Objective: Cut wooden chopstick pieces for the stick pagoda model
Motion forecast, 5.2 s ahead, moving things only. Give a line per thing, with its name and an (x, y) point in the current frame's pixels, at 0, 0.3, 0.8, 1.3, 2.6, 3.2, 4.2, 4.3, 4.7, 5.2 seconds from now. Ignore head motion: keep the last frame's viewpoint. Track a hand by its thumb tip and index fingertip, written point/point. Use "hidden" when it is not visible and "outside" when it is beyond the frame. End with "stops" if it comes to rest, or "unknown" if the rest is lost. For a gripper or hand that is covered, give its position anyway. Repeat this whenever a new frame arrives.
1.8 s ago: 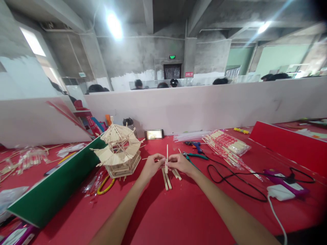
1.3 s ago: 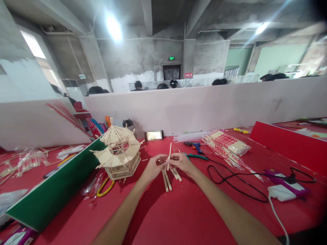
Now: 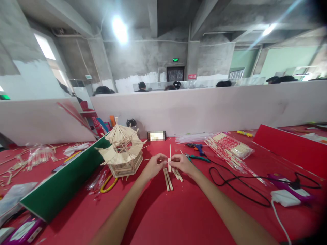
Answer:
flat strip of cut chopstick pieces: (167, 180) (167, 180) (165, 180) (163, 166) (167, 163) (166, 163) (160, 178) stops
left hand: (167, 163)/(167, 161) (168, 175)/(165, 169) (165, 177)/(165, 172) (166, 164)/(164, 164) (168, 159)/(167, 160) (168, 159)/(167, 160) (164, 164)/(166, 161) (167, 163)/(169, 158) (171, 165)/(171, 158) (171, 164)/(172, 157)

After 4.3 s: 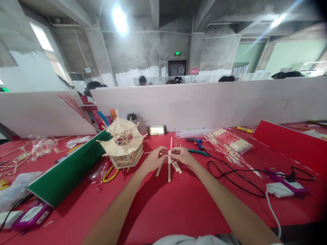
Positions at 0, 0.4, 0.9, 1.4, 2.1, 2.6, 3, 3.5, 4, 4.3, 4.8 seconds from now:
left hand: (166, 156)/(168, 151) (171, 158)/(171, 151) (170, 157)/(172, 150) (172, 158)/(172, 148) (173, 159)/(170, 151) (172, 160)/(170, 155) (173, 160)/(171, 156) (172, 161)/(172, 159) (172, 161)/(171, 161) (170, 160)/(170, 161) (167, 157)/(166, 157)
right hand: (169, 155)/(170, 156) (169, 154)/(170, 154) (169, 154)/(170, 154) (170, 153)/(170, 154) (169, 152)/(169, 153) (168, 153)/(169, 154) (168, 153)/(169, 154) (168, 153)/(170, 155) (168, 154)/(170, 156) (171, 149)/(170, 153) (177, 157)/(178, 157)

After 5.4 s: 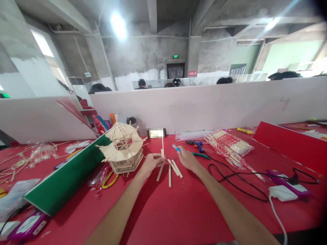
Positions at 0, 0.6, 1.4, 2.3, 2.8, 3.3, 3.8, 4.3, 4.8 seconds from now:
blue marker pen: (177, 149) (180, 155) (181, 157) (178, 152) (178, 152) (178, 152) (178, 151) (179, 153) (177, 160)
translucent pen cap: (174, 146) (177, 154) (174, 153) hidden hidden hidden hidden hidden hidden
right hand: (179, 152)/(177, 149) (177, 153)/(177, 153) (177, 148)/(173, 148) (173, 152)/(172, 153) (173, 152)/(171, 152) (173, 152)/(172, 153) (173, 152)/(172, 153) (176, 153)/(171, 150) (174, 161)/(170, 157)

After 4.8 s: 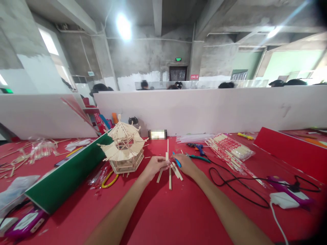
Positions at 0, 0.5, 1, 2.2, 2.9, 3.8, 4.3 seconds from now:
blue marker pen: (177, 162) (178, 158) (178, 158) (181, 154) (182, 151) (176, 157) (179, 155)
translucent pen cap: hidden hidden (169, 162) (168, 159) (166, 156) (167, 160) (170, 159)
left hand: (171, 162)/(170, 163) (171, 162)/(170, 163) (169, 160)/(167, 162) (168, 159)/(166, 160) (167, 156)/(165, 158) (170, 159)/(169, 160) (170, 160)/(169, 162)
right hand: (175, 163)/(171, 159) (175, 162)/(174, 160) (173, 163)/(173, 159) (175, 154)/(173, 151) (177, 150)/(177, 152) (170, 162)/(172, 159) (172, 158)/(174, 158)

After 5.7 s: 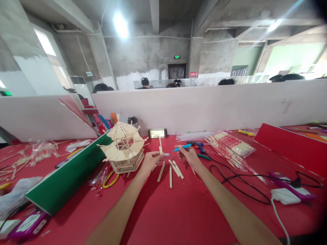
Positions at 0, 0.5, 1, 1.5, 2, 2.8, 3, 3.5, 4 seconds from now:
long wooden chopstick: (161, 148) (161, 149) (161, 150) (165, 150) (165, 150) (168, 150) (171, 153) stops
blue marker pen: (183, 147) (180, 150) (178, 152) (181, 151) (179, 149) (184, 166) hidden hidden hidden
left hand: (165, 155)/(165, 156) (164, 154)/(165, 154) (165, 155)/(166, 155) (171, 158)/(171, 158) (169, 156)/(169, 157) (171, 160)/(170, 161) (174, 164)/(173, 164) (174, 166)/(173, 167) (175, 164)/(171, 162)
right hand: (179, 147)/(176, 147) (177, 149)/(177, 151) (176, 152)/(174, 151) (172, 155)/(170, 156) (175, 150)/(174, 152) (175, 157)/(174, 152) (171, 157)/(171, 160) stops

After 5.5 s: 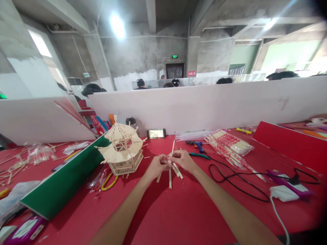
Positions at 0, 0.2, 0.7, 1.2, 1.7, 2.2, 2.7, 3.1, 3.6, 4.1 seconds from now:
left hand: (174, 166)/(170, 162) (173, 166)/(170, 162) (172, 165)/(168, 162) (173, 167)/(169, 161) (171, 158)/(170, 164) (174, 164)/(171, 167) stops

